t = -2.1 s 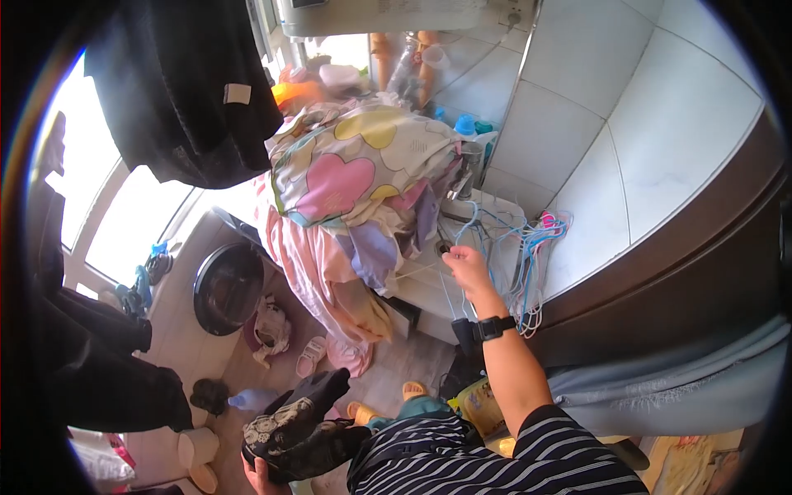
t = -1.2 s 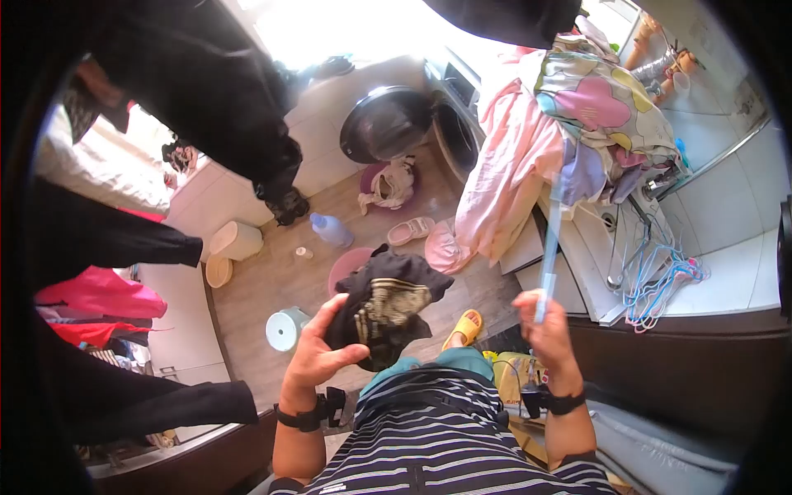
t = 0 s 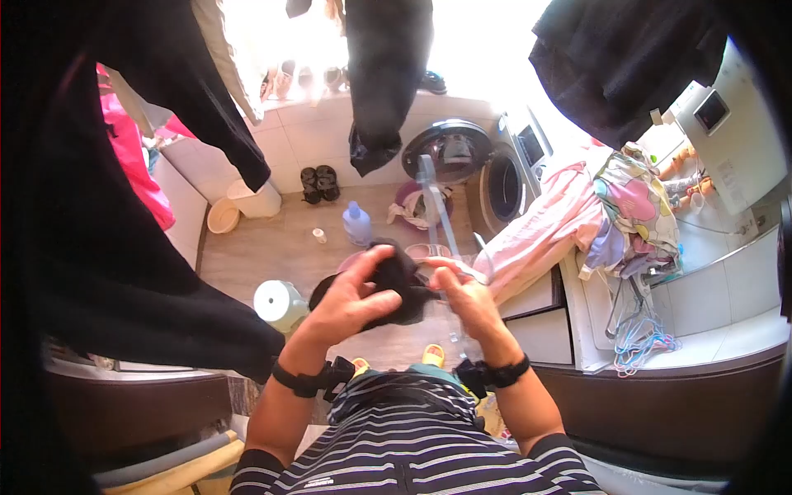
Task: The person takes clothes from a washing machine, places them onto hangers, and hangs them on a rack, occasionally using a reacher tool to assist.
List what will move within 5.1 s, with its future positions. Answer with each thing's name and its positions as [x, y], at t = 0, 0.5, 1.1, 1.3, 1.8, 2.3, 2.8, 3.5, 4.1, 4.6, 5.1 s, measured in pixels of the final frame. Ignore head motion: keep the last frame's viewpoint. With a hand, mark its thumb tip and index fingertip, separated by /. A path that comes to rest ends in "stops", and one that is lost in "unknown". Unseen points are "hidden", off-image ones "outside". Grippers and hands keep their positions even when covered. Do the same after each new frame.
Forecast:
black garment with gold print: [390, 287] [385, 326] [411, 285] [398, 295] [387, 285] [354, 283] [348, 271] [421, 323] [393, 296] [349, 298] [357, 311]
light blue wire hanger: [448, 247] [471, 239] [487, 238] [494, 273] [437, 242] [455, 231] [397, 258] [391, 258] [507, 241] [372, 273] [405, 293]
left hand: [396, 300]/[392, 253] [388, 326]/[387, 285] [396, 340]/[403, 321] [343, 296]/[341, 284] [336, 310]/[305, 278] [307, 272]/[329, 257] [299, 243]/[324, 230] [401, 303]/[404, 292] [369, 262]/[381, 254] [281, 254]/[282, 248] [302, 285]/[304, 282]
right hand: [436, 274]/[433, 266] [451, 260]/[450, 265] [480, 235]/[481, 238] [485, 245]/[490, 248] [427, 241]/[432, 234] [459, 249]/[454, 256] [409, 296]/[409, 288] [406, 287]/[411, 282] [556, 237]/[539, 274] [426, 278]/[425, 296] [419, 290]/[427, 292]

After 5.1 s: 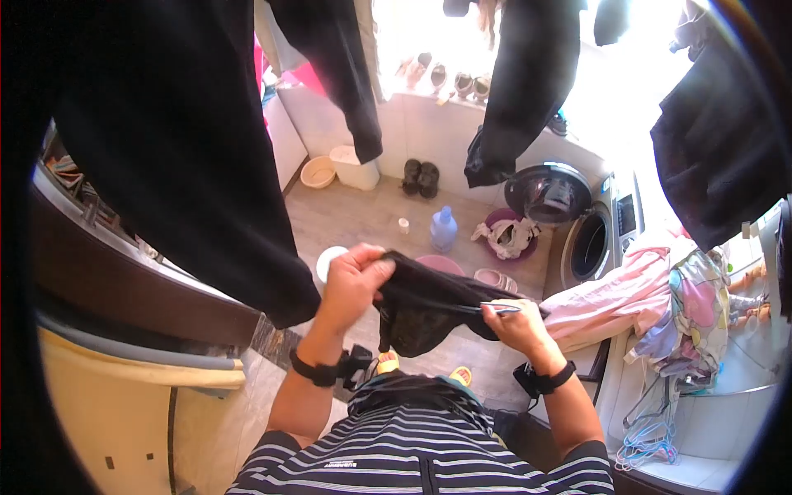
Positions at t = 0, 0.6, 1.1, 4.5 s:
black garment with gold print: [427, 307] [507, 341] [521, 287] hidden
light blue wire hanger: [476, 308] [479, 297] [541, 250] hidden
left hand: [391, 263]/[392, 261] [458, 300]/[455, 278] [466, 224]/[462, 221] [408, 348]/[418, 333]
right hand: [487, 310]/[493, 315] [495, 312]/[503, 321] [593, 365]/[601, 344] [587, 343]/[590, 308]

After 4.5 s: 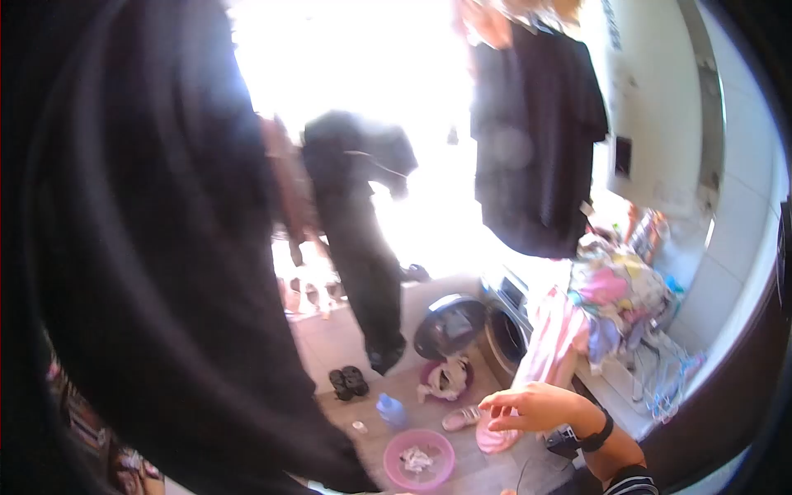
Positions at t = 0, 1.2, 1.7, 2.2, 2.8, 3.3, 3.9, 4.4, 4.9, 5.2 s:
wide silver metal hanger: [640, 378] [640, 378] [651, 370] [692, 398] [520, 369] [451, 377] [449, 388] [450, 379] [431, 374] [438, 394]
navy blue shorts: hidden hidden hidden hidden hidden hidden [507, 347] [485, 332] [463, 339] [481, 371]
left hand: outside/[411, 491] [449, 399]/[452, 394] [467, 368]/[468, 366] [507, 356]/[504, 356] [483, 350]/[483, 344] [451, 366]/[448, 368] [437, 385]/[434, 389] [442, 374]/[439, 378] [445, 367]/[449, 371] [453, 387]/[457, 388]
right hand: [493, 428]/[485, 408] [639, 360]/[648, 359] [663, 366]/[670, 366] [671, 373]/[671, 373] [531, 351]/[531, 350] [466, 364]/[465, 365] [504, 353]/[506, 353] [488, 336]/[487, 334] [481, 331]/[486, 331] [510, 353]/[512, 351]

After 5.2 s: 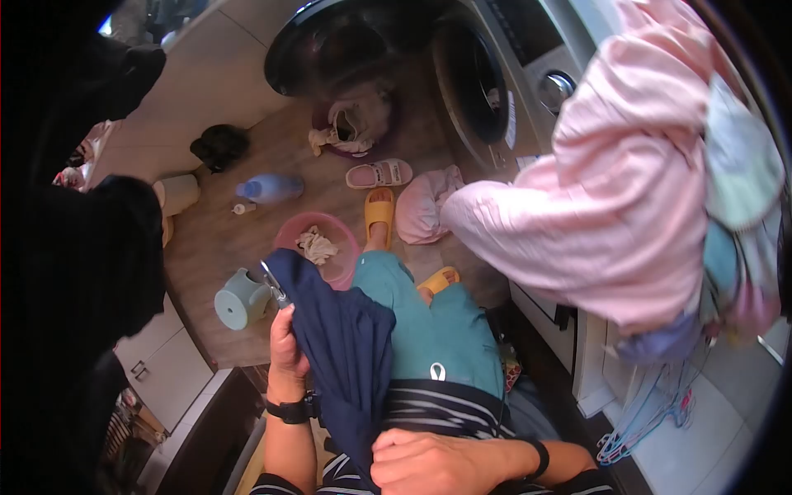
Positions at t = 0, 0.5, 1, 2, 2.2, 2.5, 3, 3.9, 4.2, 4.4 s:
wide silver metal hanger: [277, 290] [308, 447] outside [341, 488] outside outside outside hidden hidden outside
navy blue shorts: [344, 353] [410, 466] outside outside outside outside outside outside outside outside
left hand: [298, 301]/[312, 288] outside/[342, 451] outside unknown

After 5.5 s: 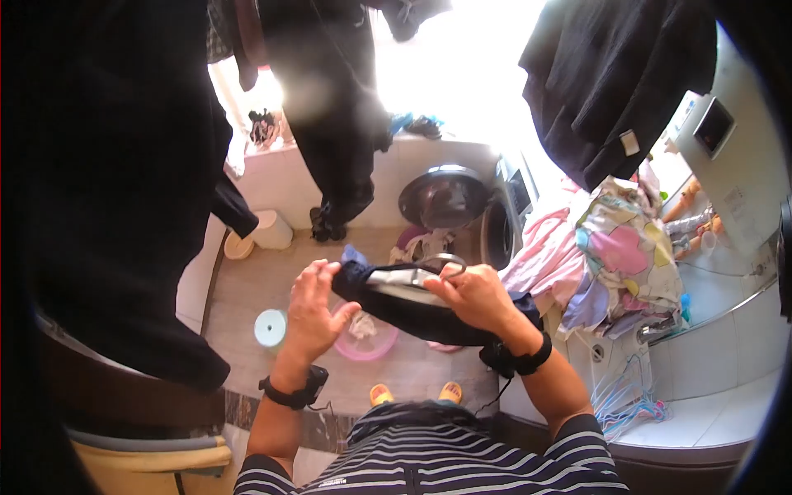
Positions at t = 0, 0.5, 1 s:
wide silver metal hanger: [408, 280] [447, 236] hidden
navy blue shorts: [427, 312] [448, 306] [682, 148]
left hand: [358, 306]/[336, 267] [371, 213]/[369, 199] [333, 204]/[291, 127]
right hand: [431, 283]/[442, 286] [533, 331]/[551, 281] unknown

